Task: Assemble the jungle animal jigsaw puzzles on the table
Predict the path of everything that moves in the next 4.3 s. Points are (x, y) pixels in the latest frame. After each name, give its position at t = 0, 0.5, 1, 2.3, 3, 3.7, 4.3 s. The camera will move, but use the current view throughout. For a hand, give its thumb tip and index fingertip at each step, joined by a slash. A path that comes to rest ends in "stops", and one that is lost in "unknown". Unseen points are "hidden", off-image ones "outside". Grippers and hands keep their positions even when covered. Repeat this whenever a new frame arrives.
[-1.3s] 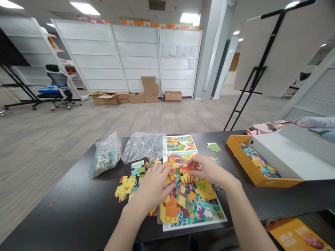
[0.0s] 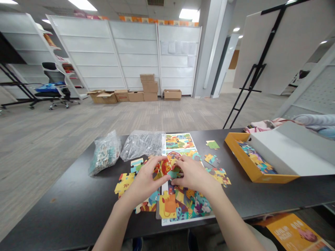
yellow puzzle piece with red-orange curve: (167, 166) (170, 168) (139, 172) (113, 201) (106, 207) stops
left hand: (168, 175)/(169, 161) (175, 176)/(173, 161) (145, 179)/(143, 162) (115, 209)/(119, 191) (142, 173)/(141, 167) (148, 172)/(144, 173) (155, 167)/(150, 161)
right hand: (172, 183)/(174, 169) (187, 189)/(186, 179) (177, 181)/(178, 177) (155, 188)/(153, 168) (164, 179)/(161, 166) (166, 170)/(163, 164) (174, 177)/(173, 173)

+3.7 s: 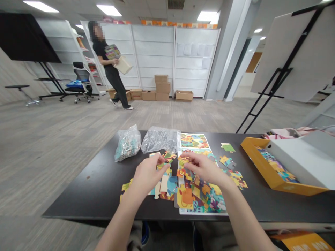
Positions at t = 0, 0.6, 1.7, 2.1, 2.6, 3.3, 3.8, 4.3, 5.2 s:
yellow tree-trunk puzzle piece: (169, 157) (170, 155) (187, 167) (192, 161) (194, 162) (192, 163) (192, 158) (198, 159) (194, 161)
left hand: (167, 164)/(164, 164) (172, 161)/(167, 155) (190, 168)/(187, 165) (193, 161)/(184, 159) (193, 172)/(194, 154) (190, 172)/(190, 154) (194, 163)/(190, 157) (197, 162)/(192, 155) (202, 162)/(200, 162)
right hand: (184, 164)/(180, 159) (190, 172)/(188, 168) (192, 165)/(188, 163) (197, 163)/(200, 167) (199, 160)/(202, 165) (199, 160)/(201, 165) (199, 160)/(202, 165) (205, 154)/(204, 152) (230, 153)/(222, 145)

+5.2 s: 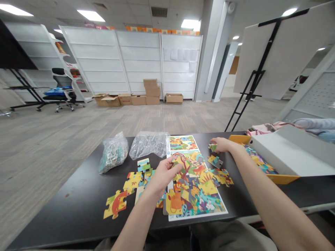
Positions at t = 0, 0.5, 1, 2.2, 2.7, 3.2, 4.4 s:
green treetop corner puzzle piece: (213, 147) (199, 143) (185, 153) (183, 146) (207, 135) (206, 141) (205, 140)
yellow tree-trunk puzzle piece: (181, 165) (179, 166) (178, 167) (182, 161) (207, 146) (209, 149) (209, 150)
left hand: (187, 165)/(186, 165) (185, 162)/(185, 163) (185, 162)/(184, 164) (182, 160)/(183, 156) (184, 165)/(184, 158) (181, 165)/(183, 162) (179, 168)/(185, 169)
right hand: (217, 152)/(210, 145) (196, 141)/(197, 140) (183, 150)/(186, 150) (187, 153)/(191, 151) (208, 141)/(214, 138) (208, 145)/(212, 144) (207, 144)/(206, 144)

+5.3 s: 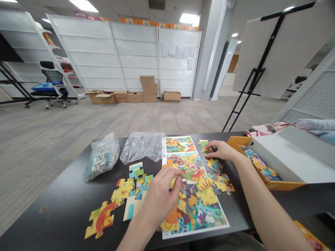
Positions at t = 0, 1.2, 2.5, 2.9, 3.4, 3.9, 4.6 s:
cream and olive-green puzzle piece: hidden hidden (187, 146) (187, 147) (187, 146) (157, 172) (154, 171)
left hand: (178, 178)/(183, 179) (173, 179)/(178, 179) (174, 187)/(175, 188) (174, 187)/(175, 187) (174, 185)/(174, 187) (122, 174)/(125, 172) (137, 175)/(137, 164)
right hand: (206, 156)/(206, 151) (204, 150)/(203, 148) (184, 151)/(183, 144) (185, 152)/(185, 145) (185, 150)/(185, 144) (159, 178)/(160, 172) (158, 179)/(157, 169)

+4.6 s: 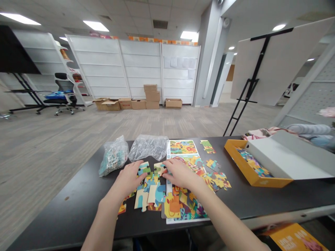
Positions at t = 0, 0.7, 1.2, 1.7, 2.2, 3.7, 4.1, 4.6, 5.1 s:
cream, teal and green edge puzzle piece: (144, 168) (154, 162) (166, 160) (173, 158) (195, 142) (202, 143) (202, 143) (199, 143) (199, 143)
left hand: (144, 172)/(144, 163) (156, 166)/(151, 155) (168, 164)/(162, 155) (174, 163)/(170, 152) (192, 146)/(194, 140) (196, 143)/(199, 141) (194, 143)/(199, 141) (191, 134)/(196, 131) (160, 161)/(163, 157)
right hand: (163, 175)/(162, 167) (166, 160)/(167, 167) (170, 161)/(170, 159) (177, 159)/(177, 154) (206, 136)/(204, 136) (207, 147)/(205, 147) stops

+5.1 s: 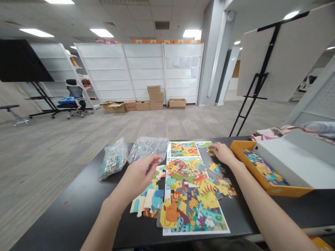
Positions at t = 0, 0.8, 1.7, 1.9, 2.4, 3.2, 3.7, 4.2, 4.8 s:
blue elephant puzzle piece with cream edge: (154, 199) (154, 199) (156, 197) (154, 196) (161, 184) (169, 176) (171, 176) (172, 174) (176, 170)
left hand: (156, 165)/(160, 162) (150, 188)/(152, 181) (153, 212)/(162, 193) (152, 205)/(161, 193) (162, 191)/(163, 175) (167, 187)/(171, 168) (167, 185)/(169, 166) (167, 183)/(170, 167) (171, 176)/(174, 162)
right hand: (212, 148)/(209, 149) (214, 140)/(211, 138) (222, 145)/(219, 145) (225, 145)/(223, 144) (180, 169)/(177, 171) (172, 177)/(178, 178) (179, 178)/(179, 174) (179, 176)/(180, 174) (184, 170)/(183, 169)

